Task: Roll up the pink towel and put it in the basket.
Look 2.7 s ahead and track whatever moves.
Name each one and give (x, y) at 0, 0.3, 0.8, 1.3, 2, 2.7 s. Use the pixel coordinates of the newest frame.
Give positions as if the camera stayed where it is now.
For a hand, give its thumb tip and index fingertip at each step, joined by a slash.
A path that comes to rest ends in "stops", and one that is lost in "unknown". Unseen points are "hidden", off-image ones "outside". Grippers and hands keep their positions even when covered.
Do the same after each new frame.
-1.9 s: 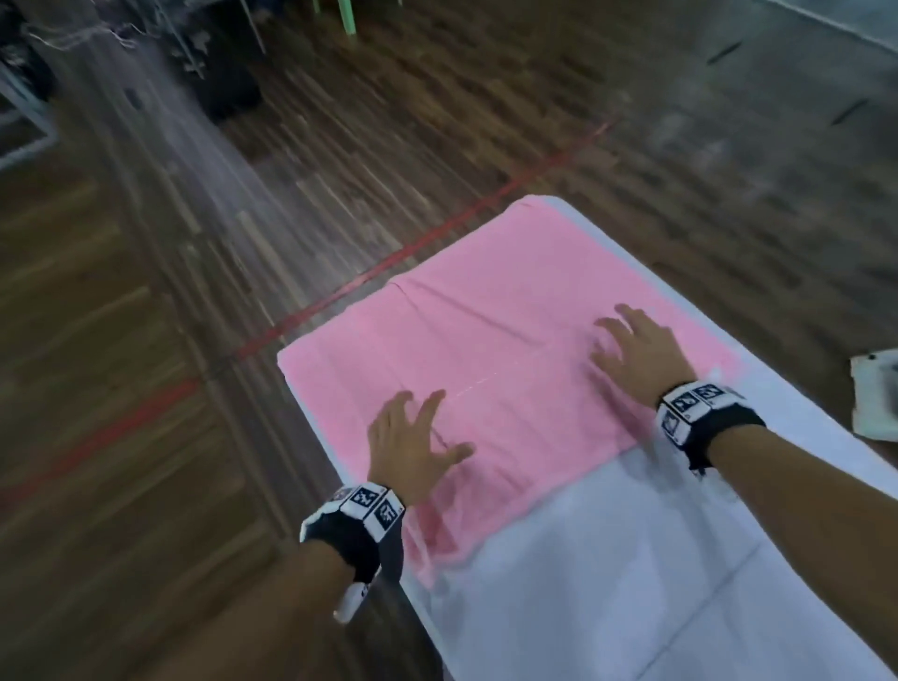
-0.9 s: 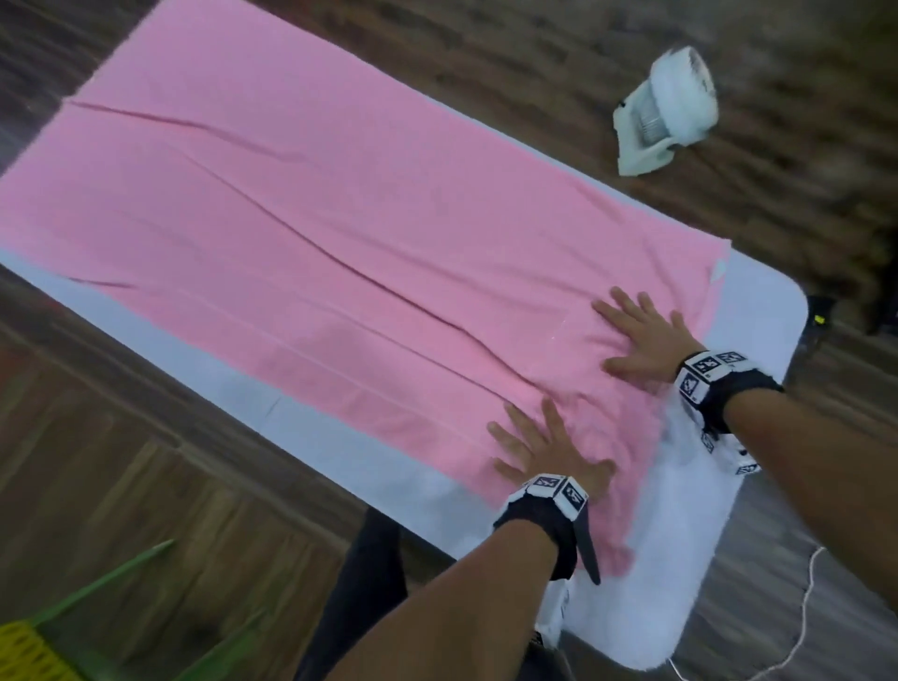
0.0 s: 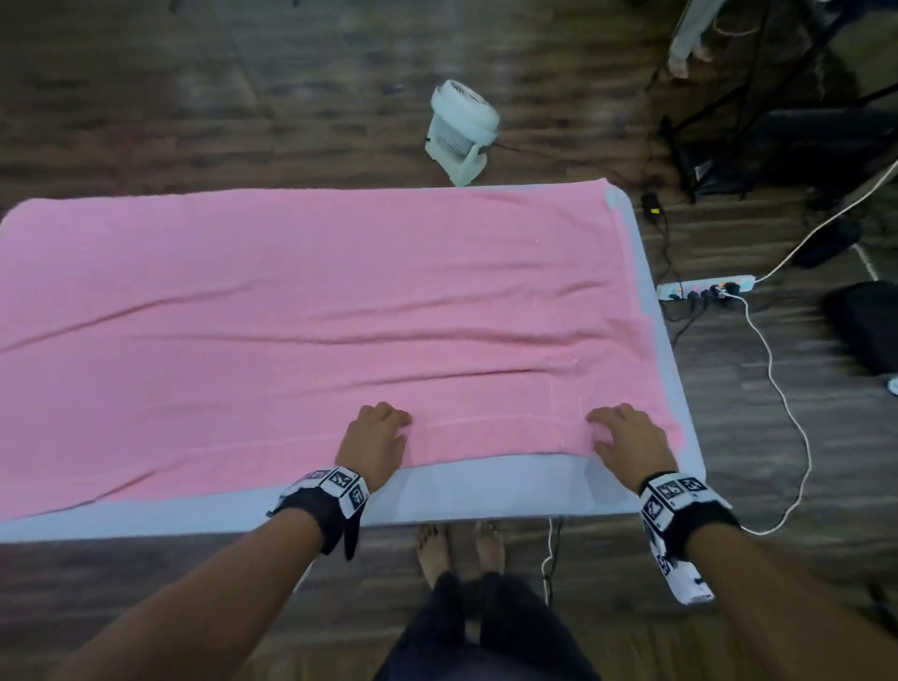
pink towel: (316, 337) (327, 335) (334, 355) (321, 370) (293, 372) (114, 379)
left hand: (400, 437)/(408, 420) (413, 441)/(420, 430) (413, 513)/(421, 506) (411, 529)/(417, 518) (269, 555)/(285, 536) outside
right hand: (598, 444)/(590, 420) (602, 438)/(596, 425) (628, 549)/(619, 538) (428, 530)/(423, 523) (319, 551)/(316, 542) (81, 528)/(91, 515)

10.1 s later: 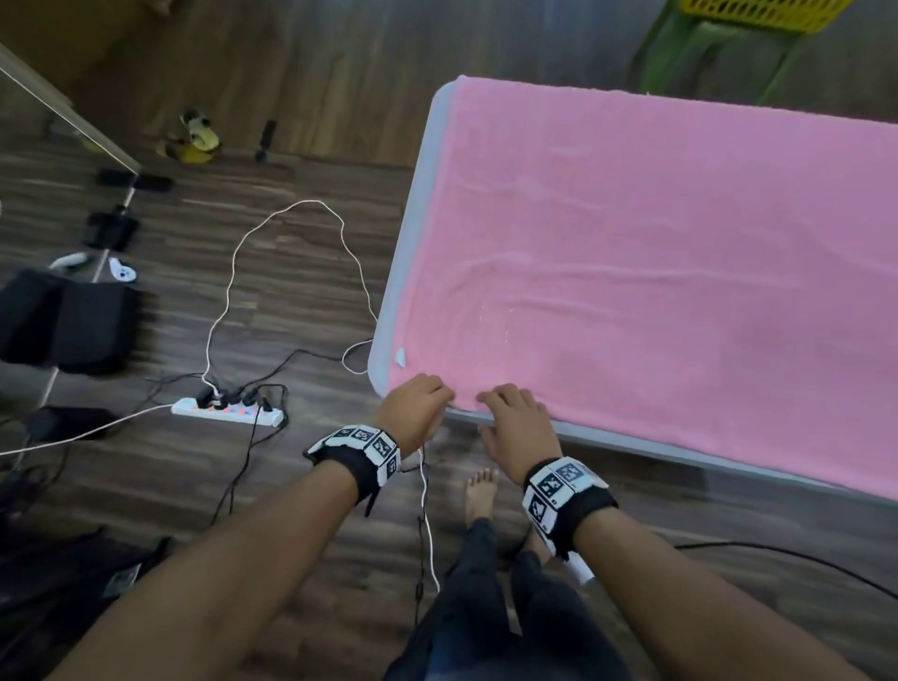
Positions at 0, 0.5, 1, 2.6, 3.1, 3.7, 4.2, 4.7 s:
pink towel: (695, 267) (788, 300) (845, 323) (848, 313) stops
left hand: (434, 419)/(443, 410) (433, 444)/(442, 430) (575, 469)/(572, 470) unknown
right hand: (484, 430)/(478, 400) (627, 462)/(620, 451) (742, 492)/(736, 473) unknown

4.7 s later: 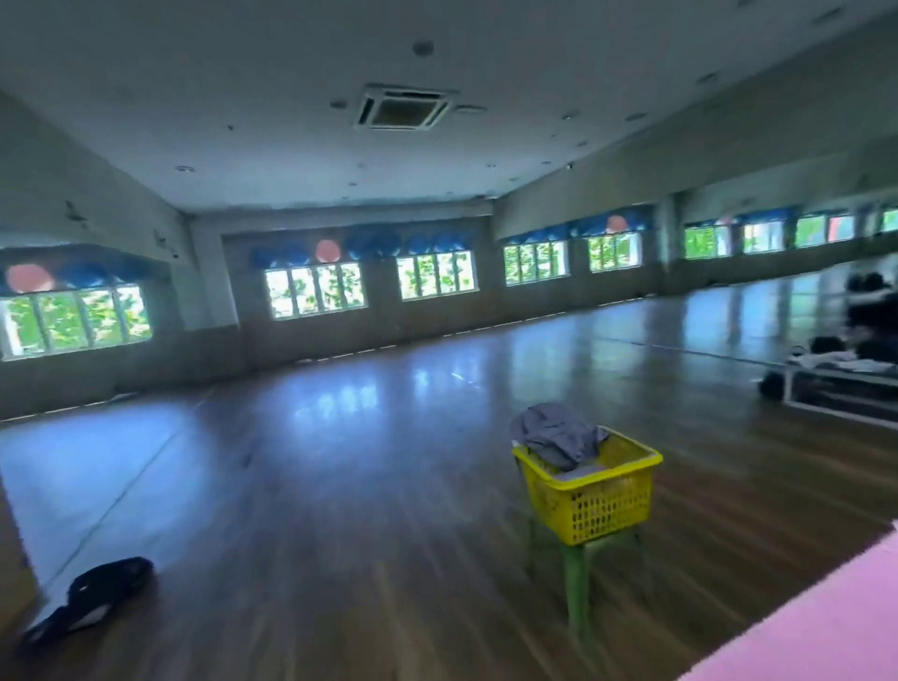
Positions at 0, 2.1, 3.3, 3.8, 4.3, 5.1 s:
pink towel: (828, 632) hidden outside outside outside outside

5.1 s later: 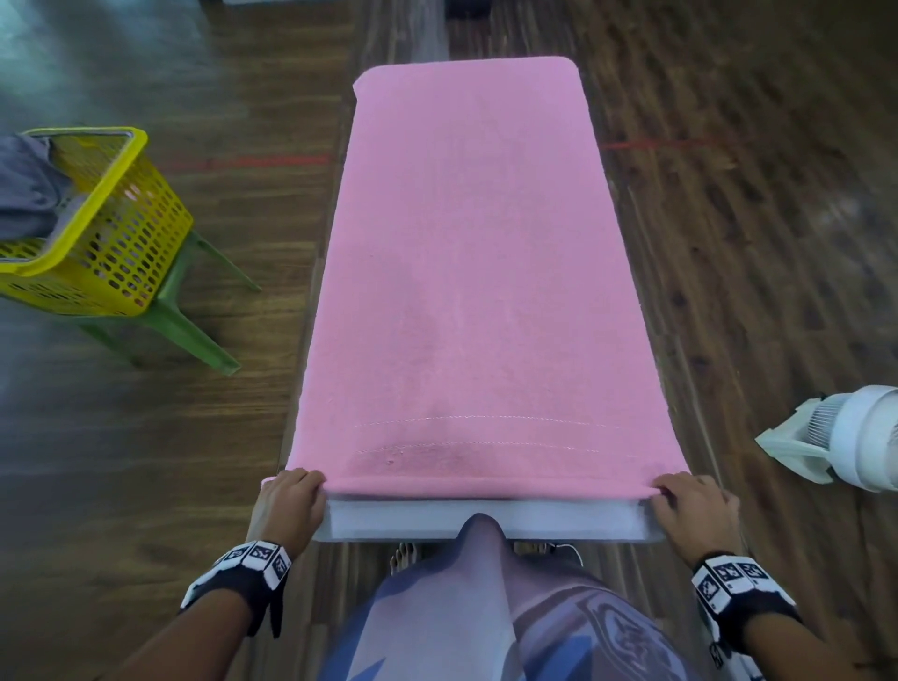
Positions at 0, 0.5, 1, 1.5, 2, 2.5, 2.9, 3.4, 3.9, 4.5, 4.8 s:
pink towel: (480, 274) (479, 275) (477, 264) (472, 243) (474, 230) (475, 231) (476, 266) (480, 286) (478, 275) stops
left hand: (314, 499)/(317, 502) (310, 521)/(319, 489) (317, 490)/(323, 464) (322, 437)/(321, 424) (330, 405)/(328, 397) (334, 415)/(340, 401) (330, 485)/(332, 478) (306, 528)/(329, 480) (336, 484)/(339, 473) (343, 471)/(347, 457) (340, 461)/(347, 445)
right hand: (665, 497)/(655, 493) (652, 510)/(643, 485) (643, 481)/(642, 470) (645, 438)/(644, 429) (637, 399)/(631, 392) (629, 412)/(617, 392) (638, 481)/(635, 466) (652, 488)/(644, 474) (642, 473)/(634, 464) (615, 477)/(613, 451) (619, 446)/(608, 434)

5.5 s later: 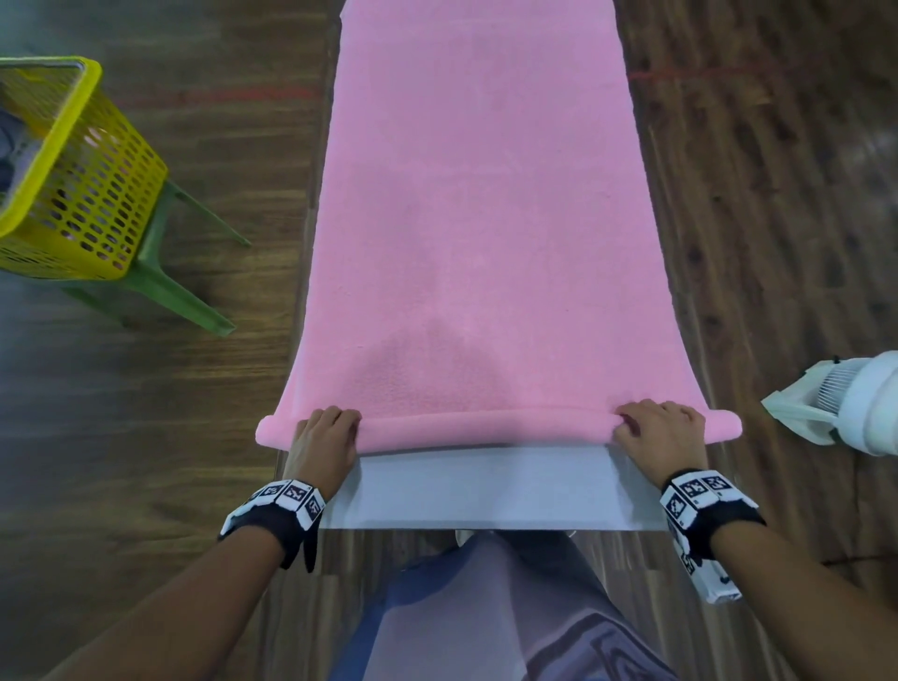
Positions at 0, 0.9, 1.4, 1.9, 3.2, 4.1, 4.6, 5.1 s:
pink towel: (488, 232) (488, 208) (488, 202) (488, 224) (490, 292) (487, 298) (489, 308) (489, 315)
left hand: (347, 441)/(351, 429) (352, 414)/(355, 400) (356, 400)/(360, 392) (358, 433)/(365, 403) (336, 504)/(338, 468) (334, 502)/(333, 462) (328, 484)/(327, 464) (325, 471)/(329, 442)
right hand: (626, 428)/(622, 422) (629, 396)/(624, 384) (607, 391)/(607, 378) (617, 419)/(610, 398) (657, 486)/(649, 460) (648, 463)/(644, 426) (646, 467)/(640, 434) (651, 465)/(647, 435)

